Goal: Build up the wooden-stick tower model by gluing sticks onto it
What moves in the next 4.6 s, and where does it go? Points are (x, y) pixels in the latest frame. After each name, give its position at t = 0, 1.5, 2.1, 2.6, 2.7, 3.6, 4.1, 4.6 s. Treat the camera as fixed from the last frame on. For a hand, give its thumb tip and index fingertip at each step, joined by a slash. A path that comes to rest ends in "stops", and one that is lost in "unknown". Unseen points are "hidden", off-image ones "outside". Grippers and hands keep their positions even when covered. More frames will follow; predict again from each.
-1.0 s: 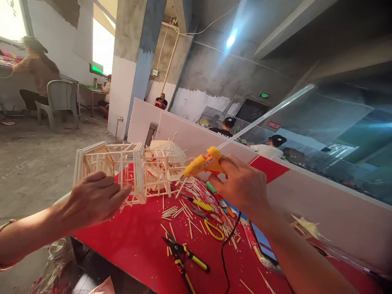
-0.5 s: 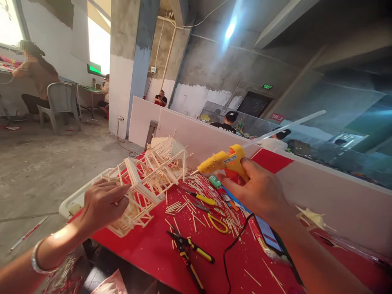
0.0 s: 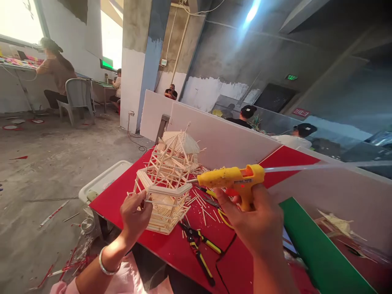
open-roofed hexagonal stick tower model: (164, 194) (171, 188) (171, 188) (168, 188) (168, 188) (168, 188) (167, 190) (166, 191)
yellow hot glue gun: (236, 179) (232, 244) stops
left hand: (145, 199)/(149, 203) (148, 229)/(153, 219) (162, 194)/(169, 191) (168, 182)/(172, 182) (170, 182)/(173, 183) (172, 182)/(172, 185) (148, 182)/(152, 181) (144, 189)/(148, 183)
right hand: (218, 188)/(232, 188) (236, 253)/(241, 250) (189, 207)/(185, 199) (184, 195)/(179, 185) (184, 196)/(178, 186) (184, 197)/(176, 187) (190, 210)/(186, 197) (159, 226)/(164, 222)

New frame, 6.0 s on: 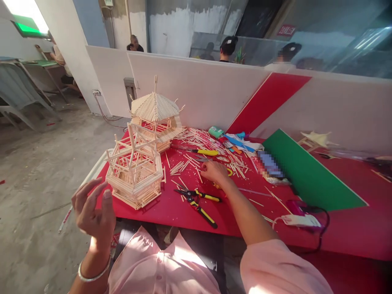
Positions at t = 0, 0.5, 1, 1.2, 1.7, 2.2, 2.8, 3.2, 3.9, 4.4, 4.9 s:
short wooden stick: hidden (197, 161) (126, 153) (130, 148) (139, 156) (142, 157) (182, 179) hidden hidden hidden hidden
left hand: (107, 191)/(107, 183) (100, 185)/(102, 181) (133, 161)/(128, 171) (128, 152)/(120, 165) (126, 151)/(123, 161) (127, 151)/(123, 161) (184, 192)/(184, 203) (192, 199)/(193, 192) (197, 179)/(190, 165) (196, 173)/(195, 165) (199, 176)/(201, 169)
right hand: (203, 172)/(202, 170) (197, 162)/(195, 162) (132, 150)/(126, 155) (145, 149)/(128, 145) (162, 165)/(152, 162) (160, 168)/(154, 167) (187, 185)/(184, 192) (196, 167)/(198, 165) (194, 143)/(197, 139) (199, 140)/(201, 136) (206, 126)/(206, 125)

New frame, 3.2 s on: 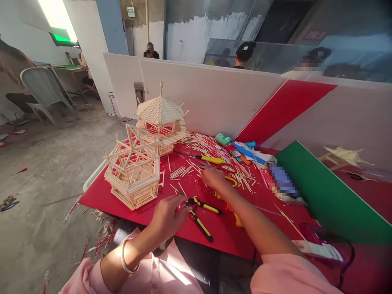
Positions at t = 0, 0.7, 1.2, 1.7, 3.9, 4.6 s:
small bunch of wooden sticks: hidden hidden hidden (210, 127) (121, 198) (110, 207)
left hand: (188, 207)/(190, 200) (196, 186)/(190, 171) (196, 180)/(196, 172) (199, 184)/(201, 176) (121, 195)/(128, 184) (100, 187)/(111, 186)
right hand: (197, 174)/(201, 173) (199, 149)/(203, 145) (205, 147)/(208, 143) (213, 133)/(213, 131) unknown

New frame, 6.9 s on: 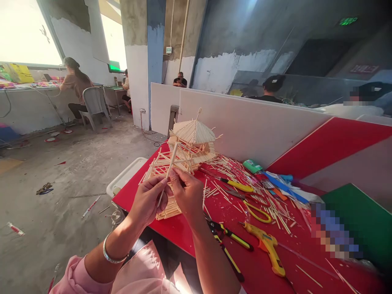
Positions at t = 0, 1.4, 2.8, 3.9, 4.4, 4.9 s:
small bunch of wooden sticks: (168, 171) (168, 170) (172, 176) (171, 168) (179, 173) (188, 168)
left hand: (171, 178)/(169, 185) (169, 178)/(171, 179) (177, 190)/(176, 189) (175, 152)/(173, 158) (178, 156)/(174, 160) (182, 153)/(175, 161)
right hand: (172, 173)/(168, 171) (169, 171)/(163, 177) (178, 199)/(175, 190) (167, 186)/(161, 190) (184, 189)/(177, 189) (200, 185)/(193, 182)

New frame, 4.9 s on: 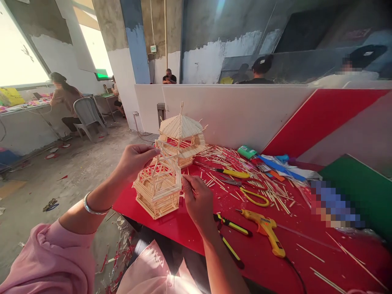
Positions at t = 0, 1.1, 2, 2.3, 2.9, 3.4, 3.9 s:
small bunch of wooden sticks: (171, 165) (155, 167) (154, 162) (155, 160) stops
left hand: (162, 151)/(156, 159) (158, 144)/(155, 150) stops
right hand: (185, 180)/(179, 177) (153, 183)/(149, 189) (151, 178)/(154, 175) (151, 173)/(153, 170) stops

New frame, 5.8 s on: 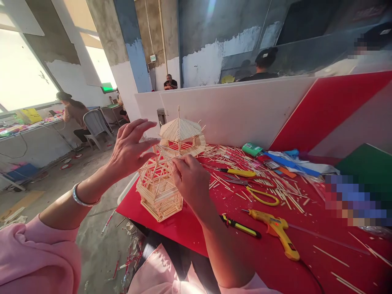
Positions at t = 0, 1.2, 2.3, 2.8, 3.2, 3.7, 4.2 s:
left hand: (158, 153)/(160, 143) (156, 154)/(157, 145) (157, 152)/(157, 144) (160, 155)/(162, 147) (170, 160)/(173, 163) (171, 159)/(169, 166) (170, 159)/(169, 165)

